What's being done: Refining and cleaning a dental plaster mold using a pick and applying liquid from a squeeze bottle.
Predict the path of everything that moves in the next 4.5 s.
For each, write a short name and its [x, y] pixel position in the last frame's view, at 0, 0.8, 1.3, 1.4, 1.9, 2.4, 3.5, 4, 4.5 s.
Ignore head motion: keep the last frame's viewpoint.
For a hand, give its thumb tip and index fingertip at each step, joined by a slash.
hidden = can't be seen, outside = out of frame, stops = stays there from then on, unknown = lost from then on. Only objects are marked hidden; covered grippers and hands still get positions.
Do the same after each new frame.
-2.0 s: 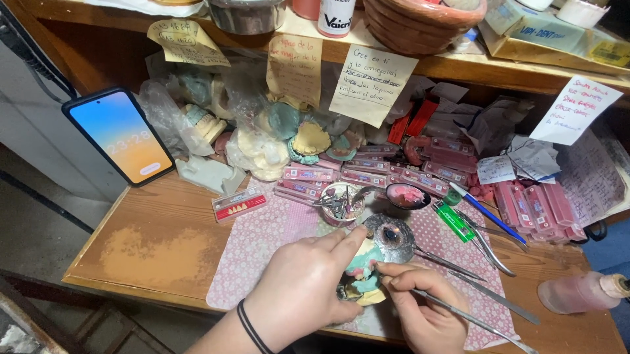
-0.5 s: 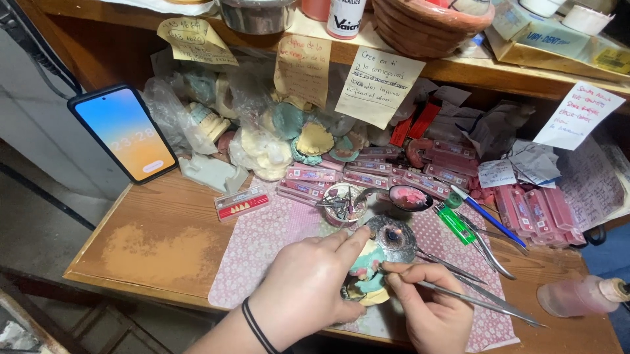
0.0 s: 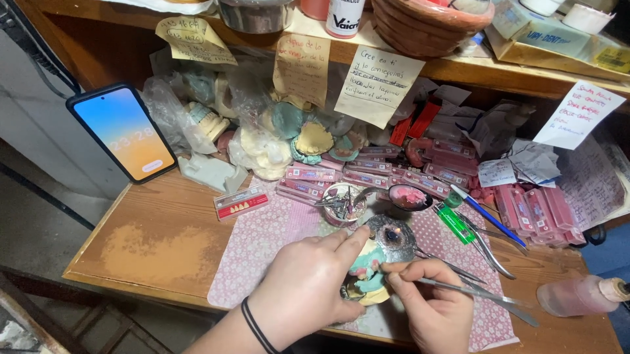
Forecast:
thin metal dental pick: [457, 289] [461, 291] [459, 286] [460, 286] [432, 322] [423, 325] [447, 315] [458, 294] [487, 188]
right hand: [393, 277]/[402, 278] [393, 277]/[402, 277] [393, 276]/[403, 277] [393, 276]/[402, 279] [380, 294]/[395, 299] [376, 295]/[388, 300] [385, 291]/[393, 300] [392, 289]/[404, 288] [444, 199]/[449, 194]

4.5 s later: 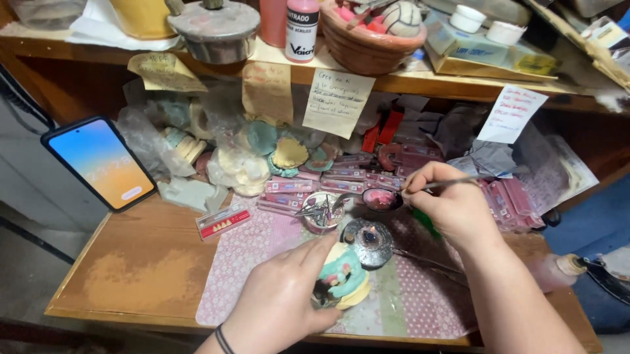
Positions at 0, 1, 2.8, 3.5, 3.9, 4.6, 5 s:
teal and yellow dental mold on hinged articulator: [341, 278] [322, 290] [246, 252] [322, 275] [365, 288] [367, 306] [358, 306]
thin metal dental pick: [443, 183] [448, 167] [428, 238] stops
translucent pink squeeze bottle with nozzle: [554, 272] [554, 272] [554, 272] [554, 272] [545, 272] [421, 323] [417, 324]
left hand: [335, 314]/[333, 234] [312, 330]/[312, 252] [240, 259]/[232, 221] [306, 317]/[314, 229] [362, 322]/[358, 241] [358, 320]/[359, 258] [355, 330]/[348, 255]
right hand: [409, 197]/[413, 193] [416, 185]/[431, 190] outside [614, 321]/outside [519, 278]/[557, 268] outside/[405, 291] outside/[406, 292]

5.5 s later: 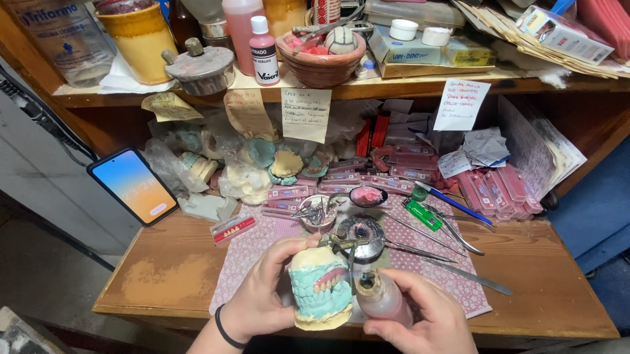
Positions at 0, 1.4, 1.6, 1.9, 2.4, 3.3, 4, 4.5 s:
teal and yellow dental mold on hinged articulator: [321, 287] [313, 272] [316, 270] [314, 270] [333, 283] [365, 289] [339, 317] [305, 274]
translucent pink squeeze bottle with nozzle: [382, 301] [374, 294] [372, 300] [363, 299] [544, 253] stops
left hand: [322, 314]/[309, 245] [307, 308]/[302, 231] [308, 309]/[302, 233] [310, 312]/[303, 236] [327, 322]/[317, 243] [329, 313]/[351, 239] [308, 282]/[315, 289] [309, 275]/[339, 272]
right hand: [365, 327]/[378, 276] [356, 318]/[372, 267] [352, 328]/[370, 270] [343, 327]/[361, 274] [520, 262]/[549, 241] [377, 318]/[373, 261] [409, 337]/[367, 261] [515, 263]/[528, 261]

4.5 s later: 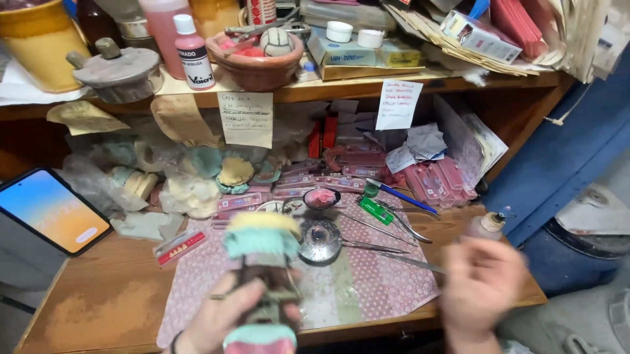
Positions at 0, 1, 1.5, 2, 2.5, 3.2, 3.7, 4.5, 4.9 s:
teal and yellow dental mold on hinged articulator: [262, 285] [227, 236] [217, 237] [221, 235] [216, 234] [220, 239] [228, 244] [236, 253] [231, 254]
translucent pink squeeze bottle with nozzle: [484, 230] [285, 303] [285, 299] [277, 309] [292, 299] [302, 305] [308, 302] [308, 291] [307, 296]
left hand: [266, 286]/[299, 278] [222, 240]/[237, 247] [210, 239]/[231, 230] [212, 240]/[217, 224] [209, 240]/[216, 224] [212, 240]/[222, 226] [220, 241]/[230, 226] [231, 246]/[244, 237] [228, 248]/[245, 239]
right hand: [458, 246]/[469, 243] [271, 327]/[294, 282] [274, 323]/[296, 282] [265, 332]/[288, 286] [281, 321]/[301, 282] [295, 327]/[310, 284] [302, 324]/[316, 281] [302, 313]/[316, 270] [302, 317]/[312, 277]

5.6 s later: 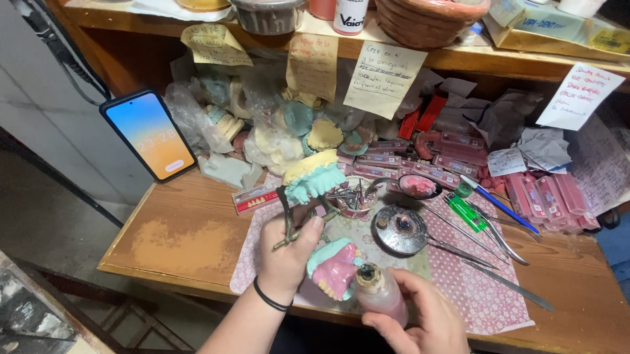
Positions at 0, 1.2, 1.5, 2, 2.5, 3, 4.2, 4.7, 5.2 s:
teal and yellow dental mold on hinged articulator: [320, 222] [305, 233] [302, 224] [290, 220] [285, 218] [282, 209] [279, 203] [280, 199] [280, 194]
translucent pink squeeze bottle with nozzle: [379, 296] [385, 295] [383, 295] [378, 288] [377, 275] [388, 276] [373, 281] [375, 281] [357, 282]
left hand: [319, 220]/[315, 240] [305, 226]/[305, 218] [300, 221]/[300, 195] [290, 223]/[289, 193] [284, 226]/[275, 192] [282, 215]/[278, 187] [278, 208]/[276, 181] [277, 205]/[273, 182] [282, 203]/[277, 181]
right hand: [366, 318]/[390, 273] [379, 311]/[390, 270] [364, 316]/[394, 275] [361, 308]/[388, 266] [360, 300]/[389, 258] [371, 295]/[404, 257] [354, 305]/[384, 261] [356, 301]/[389, 259] [340, 304]/[377, 256]

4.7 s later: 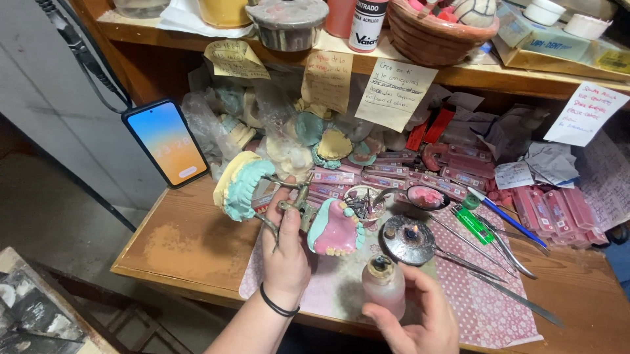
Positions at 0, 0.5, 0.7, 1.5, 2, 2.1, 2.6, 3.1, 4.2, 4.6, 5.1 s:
teal and yellow dental mold on hinged articulator: [291, 206] [292, 202] [295, 200] [303, 206] [307, 221] [309, 224] [302, 222] [296, 214] [300, 211] [299, 213] [296, 223]
translucent pink squeeze bottle with nozzle: [384, 289] [365, 290] [353, 287] [391, 290] [389, 290] [379, 296] [364, 301] [349, 298] [386, 283] [373, 286] [603, 293]
left hand: [289, 212]/[285, 190] [294, 210]/[289, 188] [297, 209]/[294, 189] [305, 210]/[308, 194] [318, 216]/[333, 209] [319, 221]/[338, 214] [307, 213]/[332, 215] [295, 209]/[318, 212] [308, 224]/[315, 223] [309, 226]/[315, 226] [314, 245]/[321, 233]
right hand: [364, 309]/[397, 269] [348, 312]/[385, 265] [336, 307]/[367, 261] [378, 312]/[402, 266] [382, 316]/[398, 266] [372, 323]/[386, 270] [355, 327]/[370, 277] [336, 321]/[363, 274] [359, 302]/[399, 260] [355, 305]/[391, 263] [581, 299]/[623, 286]

